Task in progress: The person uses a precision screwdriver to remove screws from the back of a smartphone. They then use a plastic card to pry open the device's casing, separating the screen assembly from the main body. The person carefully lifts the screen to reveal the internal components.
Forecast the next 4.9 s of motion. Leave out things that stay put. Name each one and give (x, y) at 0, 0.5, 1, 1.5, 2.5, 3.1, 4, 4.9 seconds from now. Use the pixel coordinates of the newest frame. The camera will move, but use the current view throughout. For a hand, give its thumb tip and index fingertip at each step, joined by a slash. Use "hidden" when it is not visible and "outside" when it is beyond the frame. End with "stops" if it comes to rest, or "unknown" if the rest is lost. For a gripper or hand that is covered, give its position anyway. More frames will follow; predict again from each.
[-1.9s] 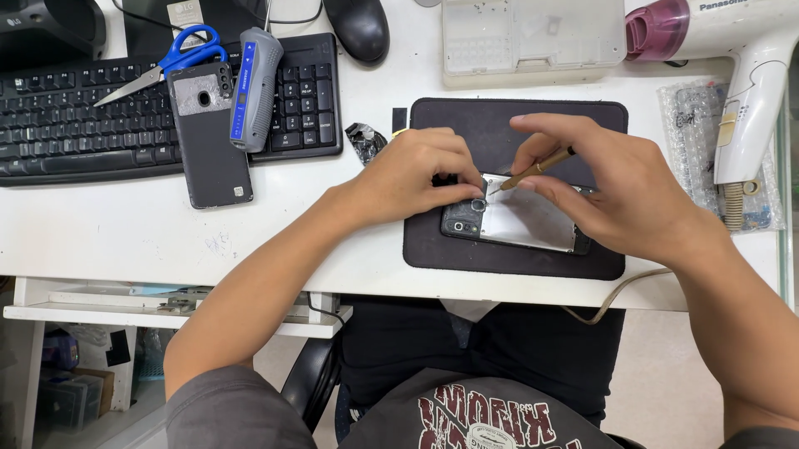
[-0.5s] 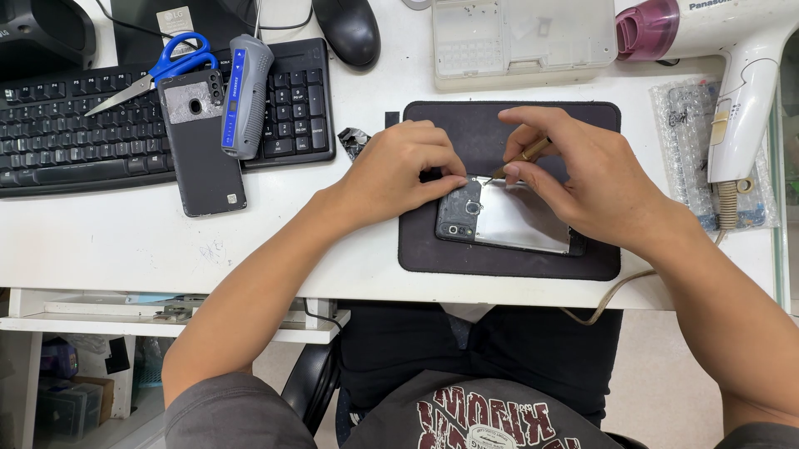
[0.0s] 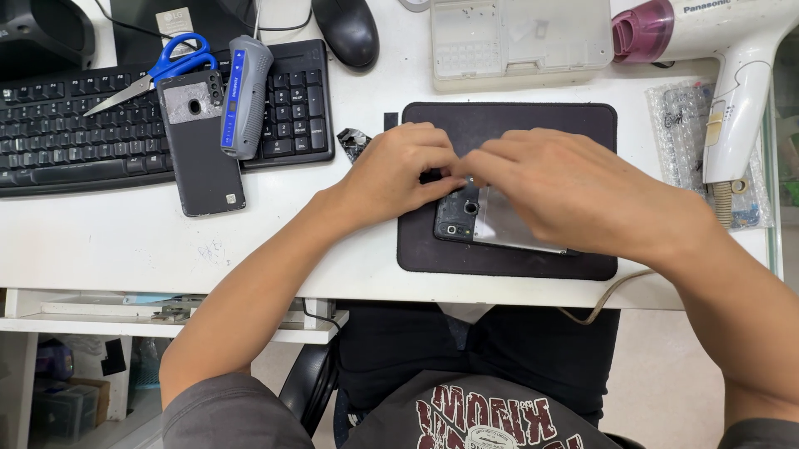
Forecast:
gold precision screwdriver: (510, 165) (499, 173) (513, 153) (509, 154) (514, 148) (512, 159) hidden hidden
right hand: (496, 194)/(486, 168) (505, 187)/(474, 140) (507, 174)/(489, 116) (508, 168)/(489, 123) (506, 161)/(497, 110) (505, 171)/(493, 123) (473, 208)/(489, 192) (483, 209)/(446, 162)

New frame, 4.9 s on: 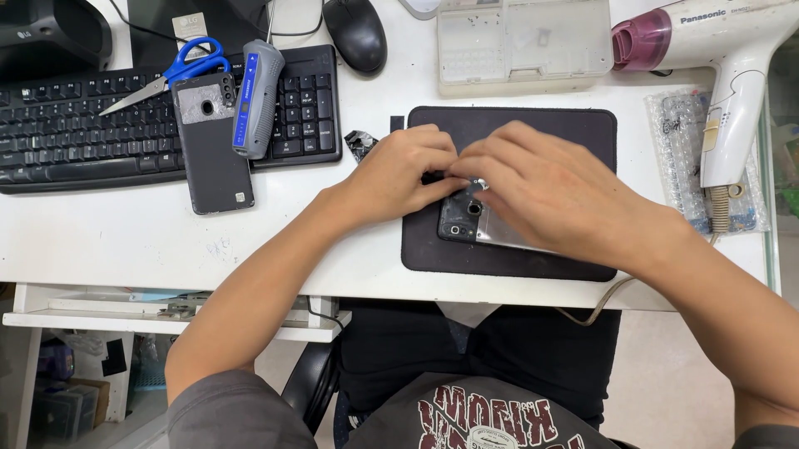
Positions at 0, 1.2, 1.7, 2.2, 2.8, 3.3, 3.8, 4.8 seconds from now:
gold precision screwdriver: hidden (530, 147) (610, 99) (632, 164) (616, 173) hidden hidden (588, 187)
left hand: (461, 187)/(462, 175) (465, 169)/(462, 163) (471, 30)/(469, 27) (507, 175)/(511, 134) (510, 258)/(535, 186) (512, 259)/(536, 187) (513, 258)/(537, 186) (521, 240)/(534, 184)
right hand: (486, 210)/(452, 163) (526, 159)/(525, 103) (589, 113)/(620, 59) (626, 160)/(653, 98) (606, 175)/(612, 134) (580, 195)/(595, 178) (582, 190)/(575, 156) (577, 204)/(570, 137)

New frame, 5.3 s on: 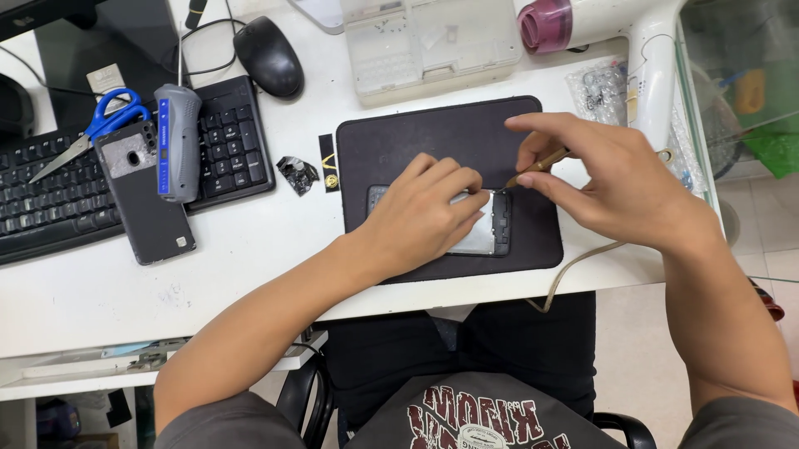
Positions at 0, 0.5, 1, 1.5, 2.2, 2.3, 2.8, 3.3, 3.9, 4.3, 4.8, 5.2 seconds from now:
gold precision screwdriver: (537, 167) (538, 165) (543, 161) (552, 164) (536, 175) (534, 177) (522, 185) (518, 181) (543, 165) (536, 163) (531, 183) (528, 185)
left hand: (478, 215)/(484, 196) (471, 217)/(482, 191) (489, 216)/(485, 191) (474, 193)/(467, 187) (477, 197)/(463, 195) (477, 198)/(462, 195) (476, 202)/(462, 198) (477, 199)/(459, 199) (477, 199)/(473, 192) (488, 202)/(483, 192) (472, 198)/(468, 191) (472, 199)/(467, 195)
right hand: (525, 184)/(512, 123) (524, 180)/(512, 120) (532, 176)/(525, 112) (538, 177)/(526, 119) (512, 196)/(529, 180) (512, 196)/(535, 184) (524, 200)/(488, 158) (513, 199)/(480, 140) (535, 181)/(523, 119) (528, 178)/(525, 116) (523, 190)/(513, 139) (520, 195)/(510, 142)

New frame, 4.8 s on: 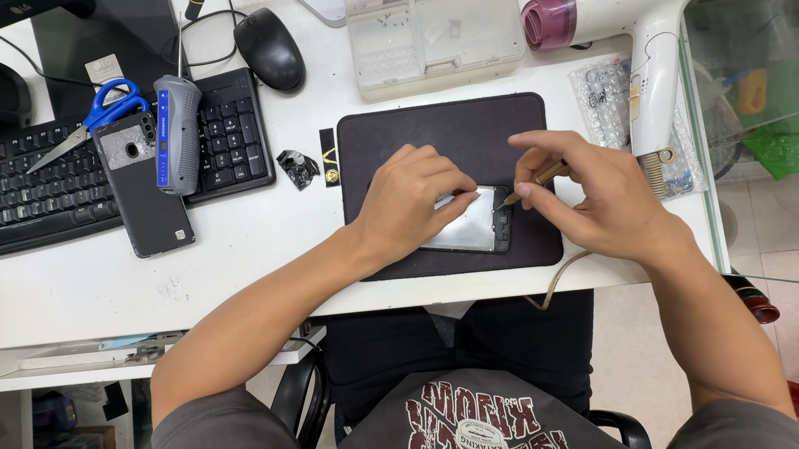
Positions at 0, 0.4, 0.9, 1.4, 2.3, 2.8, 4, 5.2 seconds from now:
gold precision screwdriver: (533, 183) (529, 186) (528, 185) (521, 191) (509, 200) (534, 182) hidden (529, 196)
left hand: (473, 198)/(469, 191) (473, 199)/(468, 194) (472, 200)/(468, 195) (471, 202)/(467, 194) (470, 206)/(466, 199) (476, 215)/(471, 210) (474, 207)/(469, 202) (475, 215)/(473, 209)
right hand: (525, 191)/(516, 140) (522, 196)/(513, 142) (518, 199)/(508, 145) (511, 223)/(511, 211) (511, 224)/(486, 169) (526, 199)/(523, 148) (500, 234)/(519, 219) (523, 212)/(504, 159)

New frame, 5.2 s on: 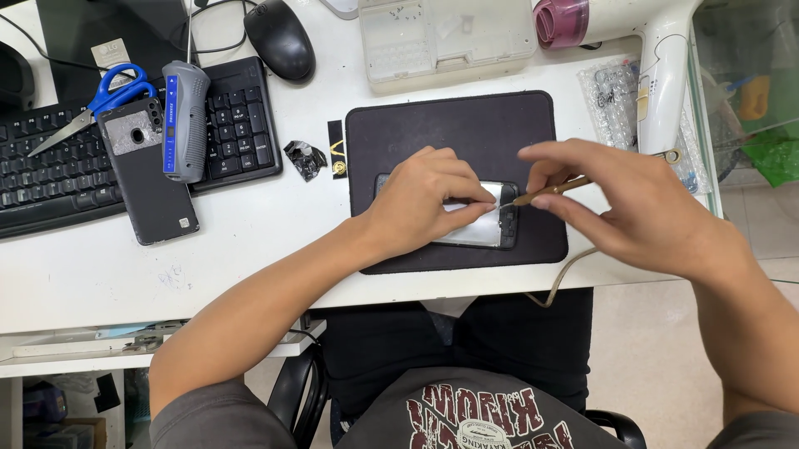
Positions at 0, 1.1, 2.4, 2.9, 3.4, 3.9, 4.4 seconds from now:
gold precision screwdriver: (548, 192) (543, 224) hidden hidden hidden hidden (533, 237)
left hand: (489, 210)/(487, 203) (490, 213)/(486, 205) (489, 215)/(486, 207) (484, 224)/(484, 212) stops
right hand: (541, 208)/(525, 154) (534, 235)/(514, 185) (535, 258)/(493, 233) (519, 254)/(493, 222) (528, 258)/(480, 220) (526, 255)/(490, 204) (539, 253)/(514, 213)

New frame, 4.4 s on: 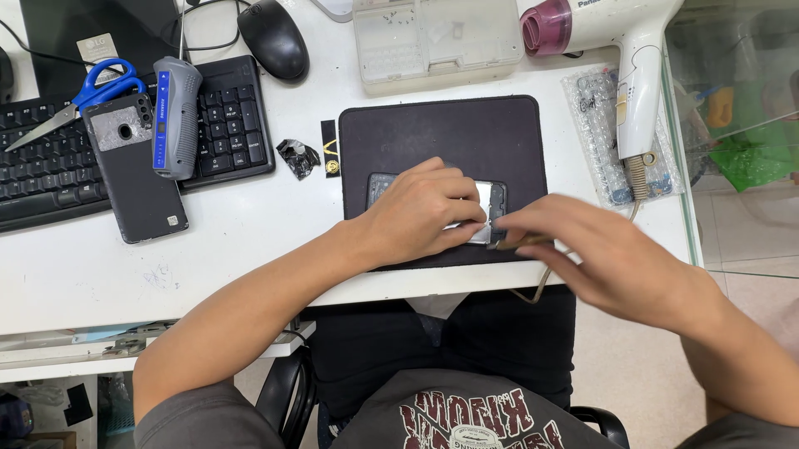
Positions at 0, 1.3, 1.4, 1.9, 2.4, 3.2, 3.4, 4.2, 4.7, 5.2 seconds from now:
gold precision screwdriver: (524, 241) (546, 213) (547, 211) (572, 177) (594, 167) (582, 151) (582, 153) (585, 153) (582, 148) (589, 159)
clear plastic box with hinged lid: (438, 36) (438, 36) (438, 36) (438, 36) (438, 36) (448, 29) (450, 28) (455, 21) stops
left hand: (477, 230)/(475, 222) (483, 237)/(479, 230) (484, 233)/(479, 228) (386, 36)/(384, 35) (376, 32)/(371, 29) (380, 32)/outside unknown
right hand: (530, 256)/(507, 217) (546, 223)/(550, 184) (547, 220)/(551, 180) (568, 183)/(586, 148) (589, 167)/(604, 148) (579, 177)/(567, 155) (581, 178)/(570, 156) (575, 177)/(571, 158) (574, 179)/(570, 158) (578, 193)/(577, 168)

